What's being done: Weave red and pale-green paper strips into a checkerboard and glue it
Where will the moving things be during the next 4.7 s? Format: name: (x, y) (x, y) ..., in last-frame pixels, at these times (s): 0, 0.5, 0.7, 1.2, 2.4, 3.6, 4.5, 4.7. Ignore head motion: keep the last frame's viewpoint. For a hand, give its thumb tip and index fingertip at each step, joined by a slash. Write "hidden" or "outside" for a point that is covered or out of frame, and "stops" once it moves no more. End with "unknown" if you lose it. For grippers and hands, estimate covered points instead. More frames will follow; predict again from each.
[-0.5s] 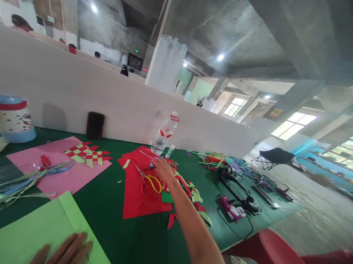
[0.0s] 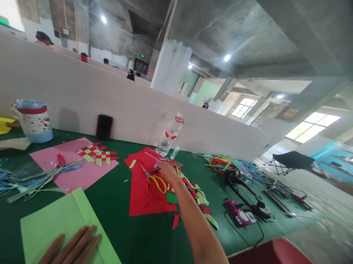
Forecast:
pale-green paper sheet: hidden hidden (65, 235) (65, 238) (78, 256) (58, 251) (64, 247) (73, 263)
small dark-pink craft knife: hidden (155, 161) (150, 170) (161, 172) (162, 195) (156, 216) (142, 248) (132, 241)
right hand: (156, 172)/(156, 167) (152, 165)/(153, 161) (153, 176)/(151, 171) (159, 178)/(157, 176) (164, 190)/(159, 188) (158, 224)/(152, 211) (136, 252)/(135, 235) (129, 250)/(127, 235)

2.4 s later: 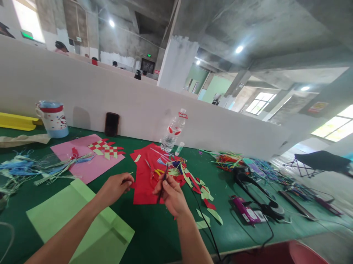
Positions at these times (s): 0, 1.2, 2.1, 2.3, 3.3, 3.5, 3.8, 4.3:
pale-green paper sheet: (88, 231) (73, 225) (77, 222) (85, 237) (108, 232) (110, 228) (110, 230) (103, 238)
small dark-pink craft knife: (163, 185) (158, 206) (144, 232) (136, 226) (167, 198) (168, 199) (169, 200) (165, 204)
left hand: (137, 180)/(133, 185) (111, 263)/(125, 227) (113, 246)/(125, 219) (90, 207)/(105, 195) (88, 203)/(86, 203) (88, 196)/(87, 201) (85, 196)/(86, 198) (80, 201)/(84, 198)
right hand: (164, 180)/(161, 179) (159, 213)/(155, 201) (139, 235)/(138, 220) (133, 234)/(132, 220) (156, 203)/(156, 206) unknown

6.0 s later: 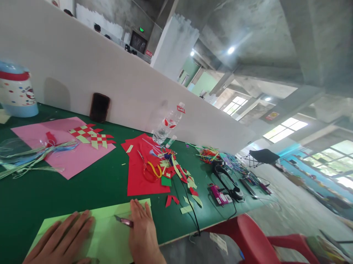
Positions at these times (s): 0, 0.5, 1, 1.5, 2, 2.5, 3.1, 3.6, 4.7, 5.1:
pale-green paper sheet: (102, 236) (97, 239) (86, 259) (67, 235) (69, 233) (69, 230) (67, 228) stops
small dark-pink craft knife: (125, 221) (141, 215) (148, 233) (161, 239) (137, 262) (145, 252) (142, 248) (143, 243) (135, 263) (143, 247)
right hand: (133, 223)/(129, 200) (150, 218)/(142, 199) (144, 229)/(134, 221) (157, 244)/(156, 226) outside (156, 259)/(148, 254) (155, 255)/(147, 252) (155, 247)/(148, 245) outside (154, 249)/(148, 248)

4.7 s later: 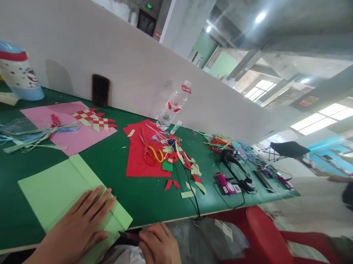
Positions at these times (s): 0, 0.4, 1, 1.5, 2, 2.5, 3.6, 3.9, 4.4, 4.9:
small dark-pink craft knife: (131, 236) (139, 223) (136, 215) (134, 213) (132, 210) (130, 207) (127, 204) (127, 204) (126, 202) (125, 199)
left hand: (111, 229)/(115, 201) (111, 230)/(115, 200) (111, 231)/(115, 201) (111, 231)/(115, 202) (113, 233)/(116, 202) (113, 233)/(115, 202) (105, 224)/(106, 187) stops
right hand: (143, 240)/(139, 238) (150, 226)/(144, 224) (145, 216)/(139, 215) (143, 214)/(138, 213) (142, 210)/(137, 210) (140, 207)/(135, 206) (137, 204)/(132, 205) (137, 204)/(132, 204) (136, 202)/(131, 202) (133, 199)/(129, 198)

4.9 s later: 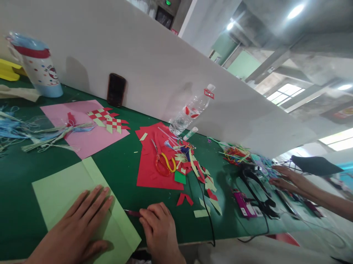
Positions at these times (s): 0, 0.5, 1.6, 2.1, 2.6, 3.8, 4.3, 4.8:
pale-green paper sheet: (81, 207) (80, 206) (84, 209) (86, 210) stops
small dark-pink craft knife: (133, 213) (130, 211) (127, 205) (127, 205) (126, 202) (123, 198) (123, 198) (122, 195)
left hand: (113, 242)/(115, 199) (114, 243)/(117, 198) (111, 237)/(116, 194) (107, 217)/(108, 188) (105, 217)/(107, 181) (104, 216)/(108, 181) (107, 218)/(112, 188) (107, 218)/(113, 188)
right hand: (143, 215)/(138, 213) (139, 212)/(136, 210) (135, 206)/(131, 204) (136, 206)/(132, 205) (135, 204)/(131, 203) (133, 200)/(128, 197) (132, 200)/(127, 198) (132, 197)/(127, 195)

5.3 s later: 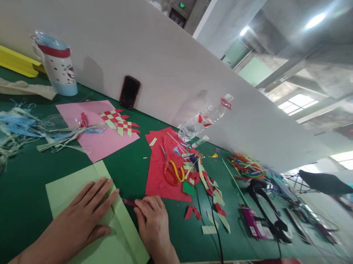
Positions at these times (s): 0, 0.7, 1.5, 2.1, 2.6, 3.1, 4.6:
small dark-pink craft knife: (130, 202) (128, 200) (128, 197) (127, 196) (126, 194) (126, 192) (161, 218)
left hand: (115, 229)/(120, 194) (116, 228)/(117, 191) (109, 205)/(111, 181) (109, 207)/(111, 177) (111, 210)/(111, 177) (110, 210)/(111, 176) unknown
right hand: (138, 206)/(135, 202) (136, 202)/(132, 199) (137, 201)/(132, 197) (135, 199)/(130, 195) (134, 197)/(130, 194) (133, 195)/(129, 192) (167, 225)/(160, 217)

